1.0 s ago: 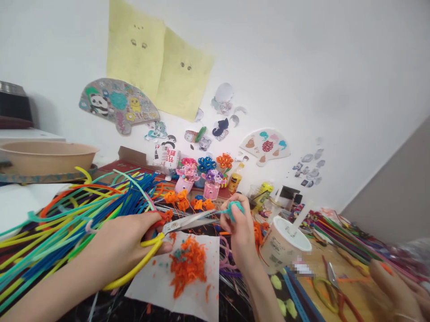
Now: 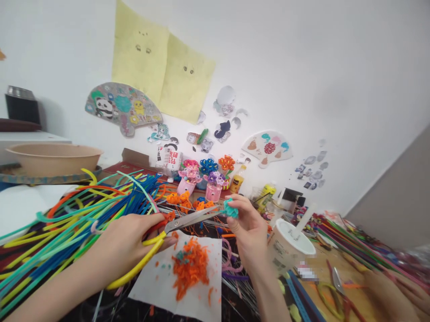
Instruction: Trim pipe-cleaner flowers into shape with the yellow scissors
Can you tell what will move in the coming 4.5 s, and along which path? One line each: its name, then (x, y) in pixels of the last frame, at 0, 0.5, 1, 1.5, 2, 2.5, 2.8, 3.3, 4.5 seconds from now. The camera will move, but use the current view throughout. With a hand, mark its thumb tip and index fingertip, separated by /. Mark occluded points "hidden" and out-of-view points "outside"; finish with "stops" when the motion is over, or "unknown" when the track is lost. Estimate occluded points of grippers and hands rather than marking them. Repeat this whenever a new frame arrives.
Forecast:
left hand: (176, 236)/(155, 243) (178, 242)/(153, 249) (178, 243)/(153, 254) (171, 237)/(158, 237) (176, 243)/(155, 244) (173, 244)/(151, 251) (175, 246)/(153, 253) (175, 245)/(151, 257) (170, 235)/(153, 239)

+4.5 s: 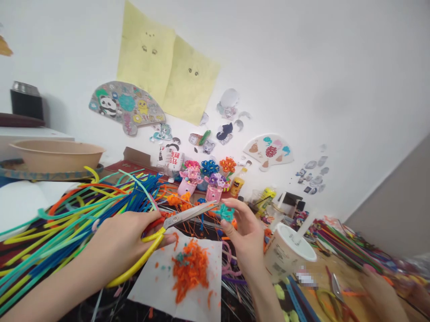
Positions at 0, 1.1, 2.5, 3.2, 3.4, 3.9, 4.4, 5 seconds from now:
yellow and red-handled scissors: (167, 224) (170, 233) (167, 225) (170, 231) (169, 231) (170, 232) (169, 228) (171, 234)
left hand: (171, 236)/(154, 239) (174, 245)/(151, 249) (168, 233)/(156, 232) (175, 240)/(156, 247) (175, 241)/(157, 249) (173, 244)/(155, 248) (171, 238)/(160, 238) (173, 244)/(161, 247)
right hand: (223, 219)/(226, 205) (228, 222)/(232, 217) (230, 219)/(232, 213) (230, 221)/(233, 216) stops

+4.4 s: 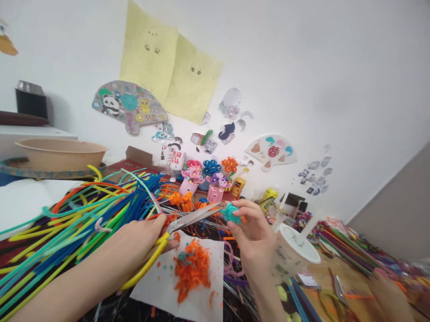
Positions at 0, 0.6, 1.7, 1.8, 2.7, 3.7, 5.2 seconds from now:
yellow and red-handled scissors: (171, 227) (173, 234) (174, 237) (174, 236) (176, 236) (178, 239) (175, 229)
left hand: (173, 237)/(163, 237) (176, 243)/(163, 246) (177, 243)/(166, 250) (176, 245)/(164, 251) (185, 247)/(166, 261) (188, 249)/(165, 268) (178, 239)/(165, 247)

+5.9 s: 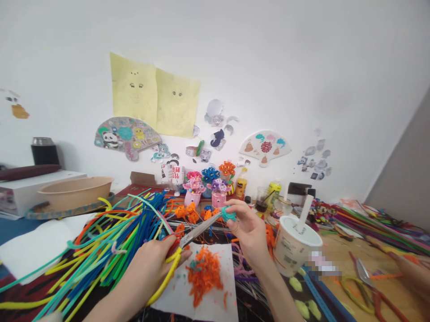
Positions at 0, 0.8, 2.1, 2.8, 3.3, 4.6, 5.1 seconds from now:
yellow and red-handled scissors: (183, 241) (183, 245) (170, 228) (157, 215) (182, 208) (194, 229) (195, 230)
teal pipe-cleaner flower: (228, 214) (228, 215) (225, 215) (227, 214) (241, 214) (258, 207) (259, 207)
left hand: (189, 249)/(176, 260) (186, 250)/(177, 267) (180, 230)/(176, 243) (182, 224)/(175, 234) (205, 218)/(199, 228) (194, 238)/(185, 239) (194, 239)/(185, 243)
right hand: (229, 220)/(227, 214) (229, 220)/(227, 214) (225, 219)/(224, 208) (224, 222)/(230, 198) (225, 214)/(222, 215) (241, 207)/(241, 209) (241, 207)/(242, 209)

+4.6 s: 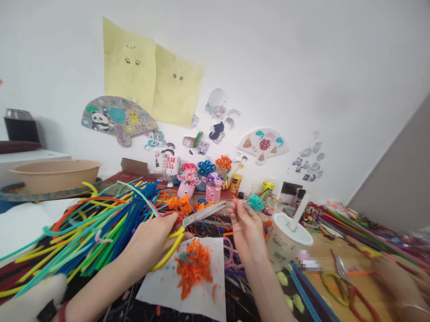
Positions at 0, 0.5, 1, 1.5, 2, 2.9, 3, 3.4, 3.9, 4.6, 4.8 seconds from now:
yellow and red-handled scissors: (186, 222) (187, 223) (187, 225) (188, 225) (188, 227) (179, 213) (179, 213) (189, 225) (188, 223) (190, 226) (190, 227)
teal pipe-cleaner flower: (256, 203) (257, 204) (256, 203) (255, 204) (256, 205) (261, 203) (261, 204) (261, 204) (266, 205) stops
left hand: (186, 231)/(176, 232) (186, 232)/(176, 235) (187, 234)/(178, 240) (187, 236)/(179, 239) (187, 236)/(178, 241) (181, 223)/(171, 225) (180, 223)/(169, 224) (188, 231)/(177, 231) (187, 232)/(176, 232) (189, 233)/(178, 237) (188, 234)/(178, 238)
right hand: (239, 203)/(238, 204) (238, 202)/(239, 204) (239, 202)/(240, 204) (238, 202)/(239, 204) (238, 202)/(239, 204) (241, 200)/(240, 206) (240, 200)/(240, 207) (238, 201)/(239, 211) (244, 201)/(245, 208) stops

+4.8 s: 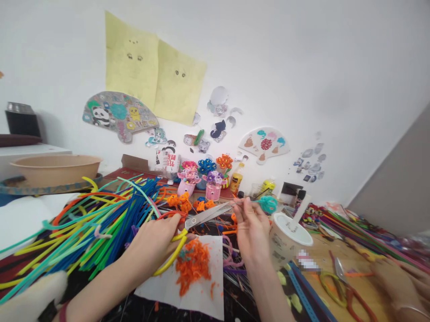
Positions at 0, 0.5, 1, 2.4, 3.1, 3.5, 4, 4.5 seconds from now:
yellow and red-handled scissors: (189, 224) (188, 225) (185, 219) (182, 218) (168, 201) (173, 205) (176, 210) (171, 201)
teal pipe-cleaner flower: (267, 205) (267, 205) (267, 205) (244, 200) (194, 213) (193, 217) (197, 218) (200, 208)
left hand: (187, 231)/(177, 235) (188, 231)/(174, 237) (185, 228)/(176, 228) (195, 224)/(181, 245) (187, 210)/(182, 211) (189, 212)/(181, 218) (192, 216)/(188, 226) (186, 209)/(181, 217)
right hand: (246, 200)/(247, 205) (247, 200)/(246, 206) (244, 199)/(244, 205) (222, 203)/(222, 213) (191, 234)/(197, 244) (190, 233)/(189, 245) (195, 231)/(192, 239) (203, 220)/(199, 229)

